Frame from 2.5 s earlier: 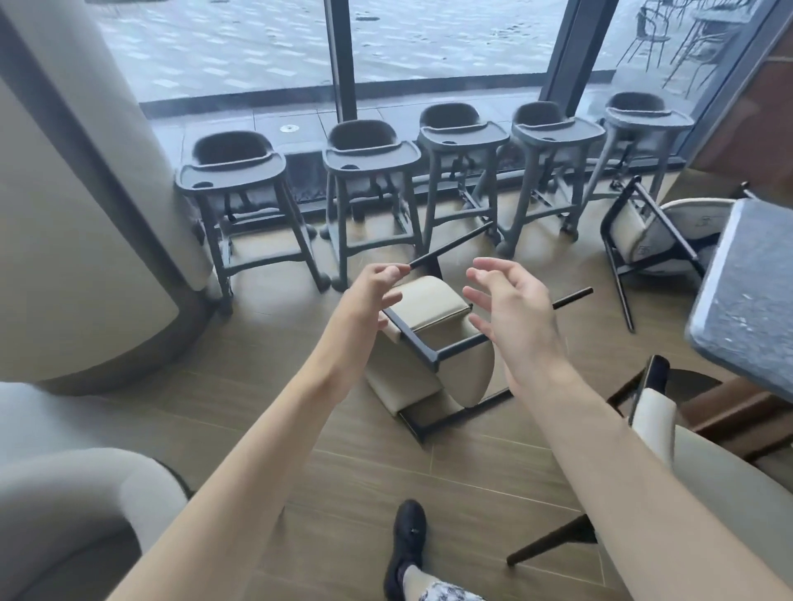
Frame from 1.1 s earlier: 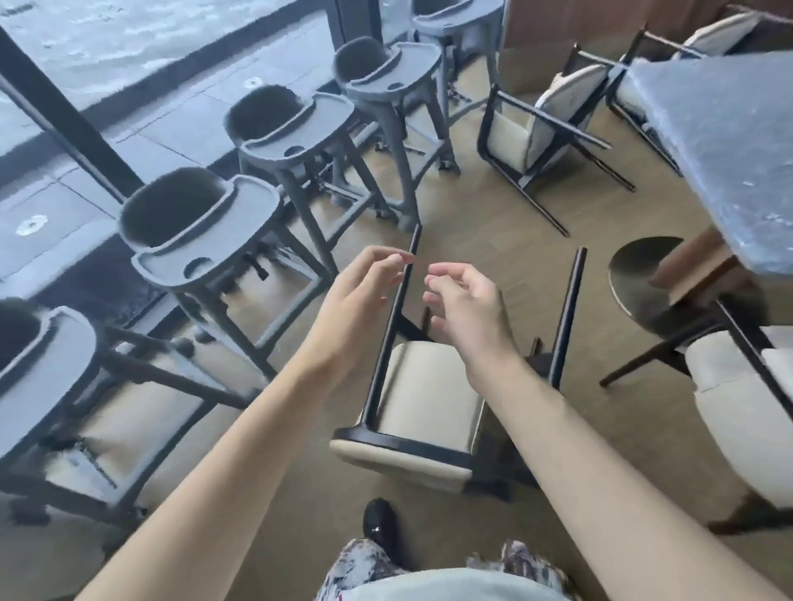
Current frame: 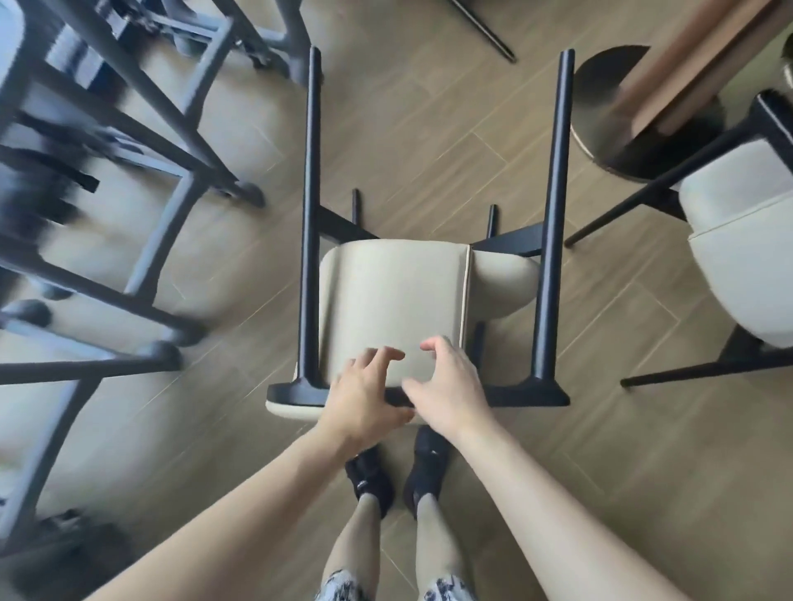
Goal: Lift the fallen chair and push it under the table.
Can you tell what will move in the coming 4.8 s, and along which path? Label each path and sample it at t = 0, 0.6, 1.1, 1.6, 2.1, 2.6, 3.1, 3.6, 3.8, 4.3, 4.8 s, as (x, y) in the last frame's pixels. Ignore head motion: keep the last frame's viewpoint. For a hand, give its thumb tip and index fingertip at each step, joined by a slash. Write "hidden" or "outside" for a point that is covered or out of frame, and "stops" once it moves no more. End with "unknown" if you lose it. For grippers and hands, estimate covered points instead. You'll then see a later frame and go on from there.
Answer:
cream armchair with black frame: (415, 310) (416, 308) (419, 307) (417, 300) (419, 248) (411, 219) (417, 148) (408, 100) (406, 87) (402, 74) (398, 73)
left hand: (413, 406)/(401, 351) (373, 415)/(391, 381) (360, 424)/(378, 397) (375, 393)/(389, 362) (387, 285)/(400, 232) (438, 102)/(454, 70) outside outside outside outside outside
right hand: (410, 376)/(421, 344) (441, 421)/(424, 384) (446, 417)/(426, 391) (438, 397)/(422, 369) (450, 288)/(440, 239) (513, 92)/(479, 62) outside outside outside outside outside

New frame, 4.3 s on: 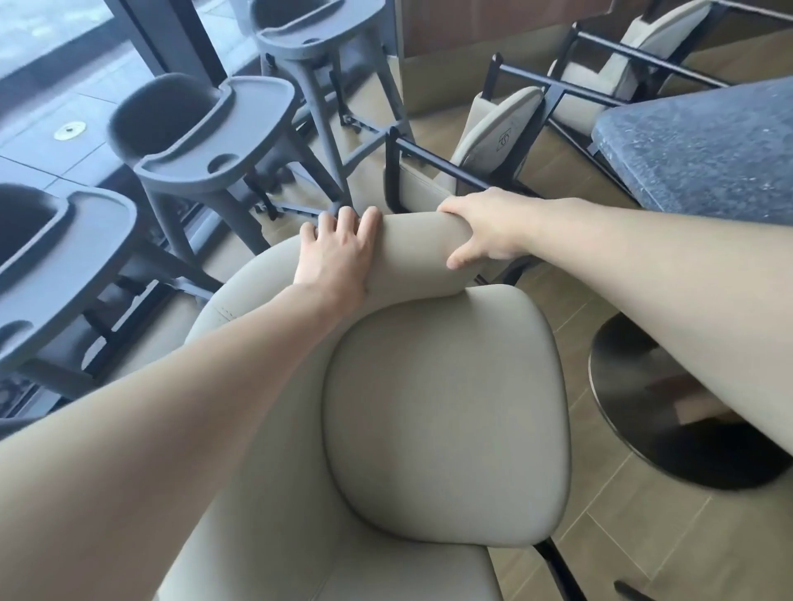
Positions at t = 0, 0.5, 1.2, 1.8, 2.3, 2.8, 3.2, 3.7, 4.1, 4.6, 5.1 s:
cream armchair with black frame: (390, 421) (381, 391) (382, 341) (389, 329) (388, 328) (390, 327) (391, 326) (388, 310) (376, 307) (390, 322) (374, 317)
left hand: (353, 286)/(366, 210) (357, 247)/(371, 187) (372, 220)/(379, 172) (378, 213)/(384, 169) (378, 208)/(384, 170) (381, 207)/(386, 168) (379, 207)/(387, 166) (378, 209)/(387, 161) (382, 211)/(388, 166) (381, 201)/(393, 164) (297, 272)/(359, 265)
right hand: (451, 276)/(446, 218) (446, 256)/(448, 186) (439, 212)/(445, 166) (436, 206)/(443, 170) (435, 203)/(443, 169) (438, 201)/(443, 165) (441, 199)/(443, 164) (436, 200)/(439, 155) (431, 204)/(443, 154) (398, 309)/(418, 311) (307, 331)/(345, 335)

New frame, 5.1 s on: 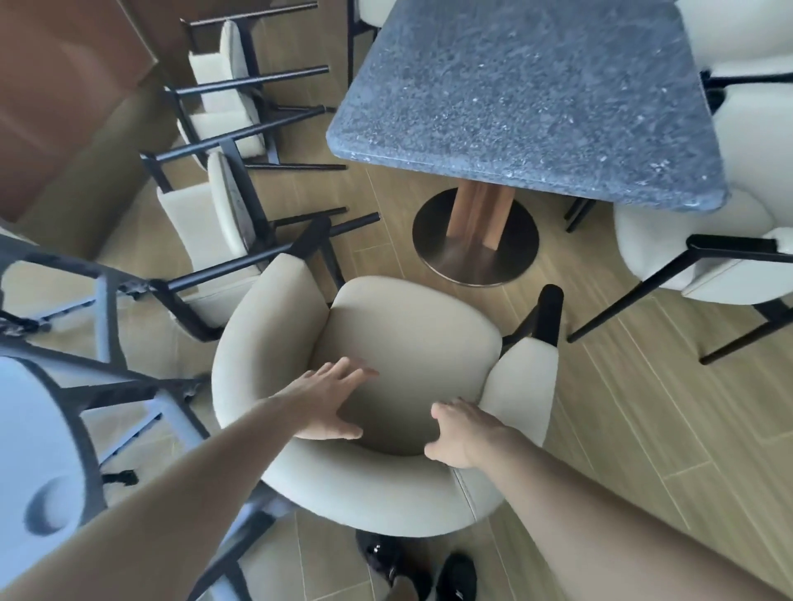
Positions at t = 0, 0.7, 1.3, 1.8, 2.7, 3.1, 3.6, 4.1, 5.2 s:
cream armchair with black frame: (390, 397) (390, 397) (371, 389) (372, 388) (383, 360) (398, 333) (428, 319) (454, 294) (474, 267)
left hand: (358, 434)/(377, 372) (263, 486)/(329, 413) (247, 465)/(301, 417) (258, 477)/(323, 417) (275, 413)/(320, 382) (292, 388)/(336, 353) (331, 368)/(369, 339) (370, 335)/(404, 310) (411, 316)/(446, 288)
right hand: (432, 443)/(436, 415) (402, 484)/(421, 440) (365, 530)/(376, 455) (379, 547)/(379, 440) (421, 478)/(412, 422) (444, 442)/(434, 380) (483, 424)/(469, 367) (514, 381)/(496, 339) (546, 340)/(519, 307)

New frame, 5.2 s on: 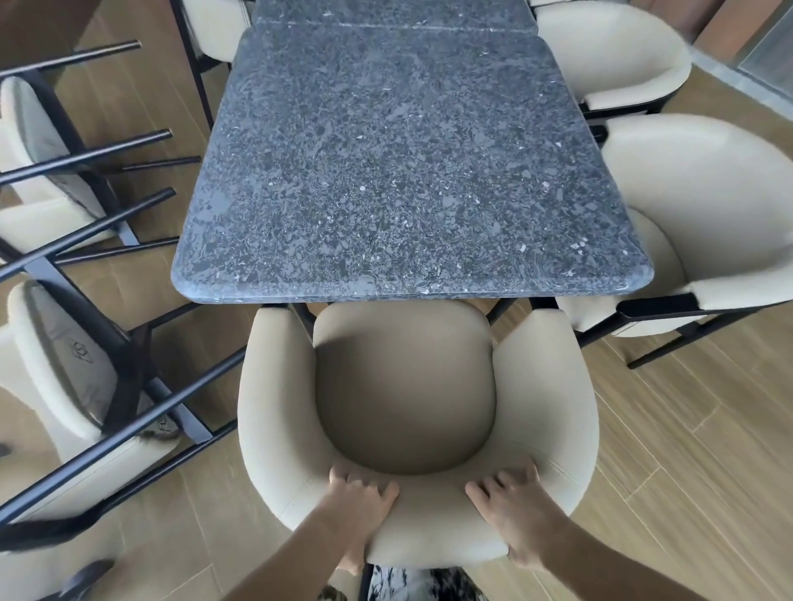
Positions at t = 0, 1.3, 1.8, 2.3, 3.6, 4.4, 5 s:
cream armchair with black frame: (411, 419) (433, 408) (446, 395) stops
left hand: (348, 547)/(385, 475) (375, 523)/(390, 459) (243, 417)/(256, 381) outside unknown
right hand: (523, 526)/(479, 476) (532, 499)/(493, 463) (311, 443)/(299, 418) outside unknown

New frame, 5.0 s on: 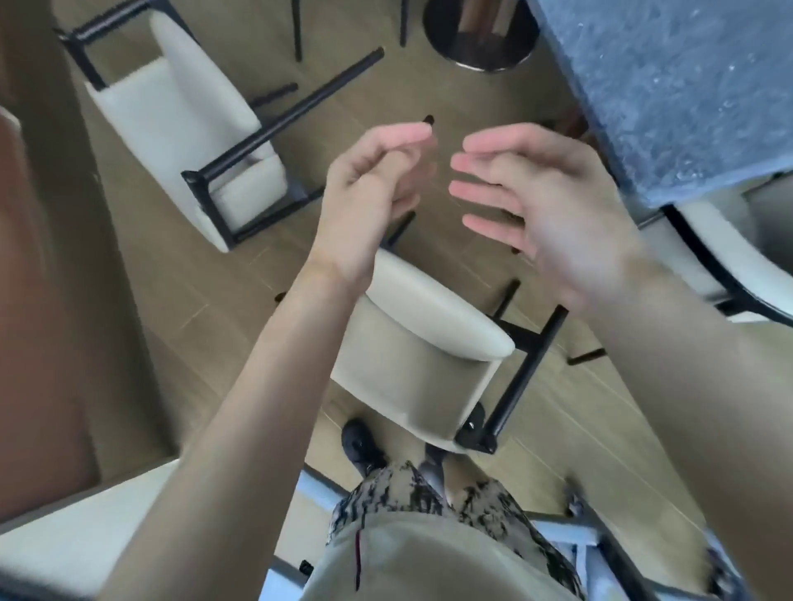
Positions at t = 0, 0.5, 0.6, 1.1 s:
left hand: (408, 149)/(428, 133) (529, 209)/(548, 201) (524, 205)/(543, 197) (492, 218)/(508, 213)
right hand: (478, 160)/(460, 150) (584, 236)/(571, 228) (577, 226)/(563, 218) (519, 235)/(512, 226)

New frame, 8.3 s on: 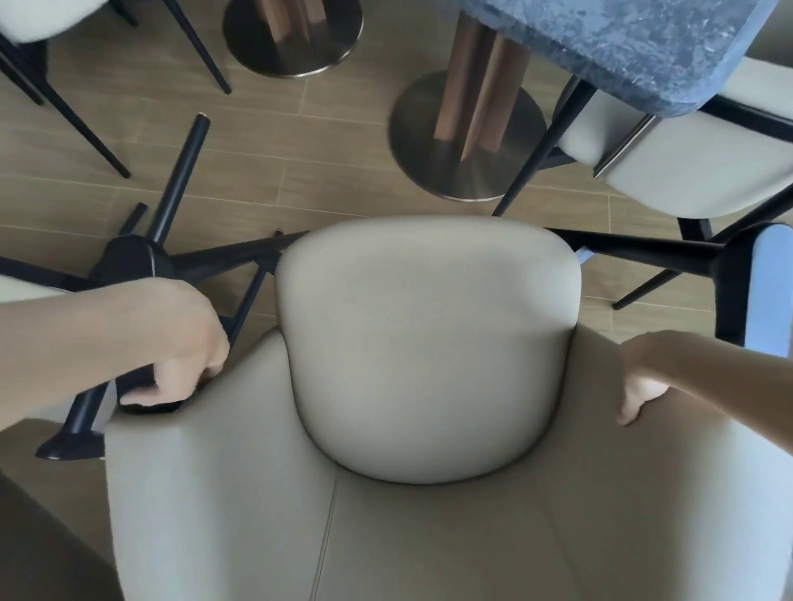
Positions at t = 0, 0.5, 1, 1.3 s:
cream armchair with black frame: hidden (431, 392) (436, 366) (434, 370)

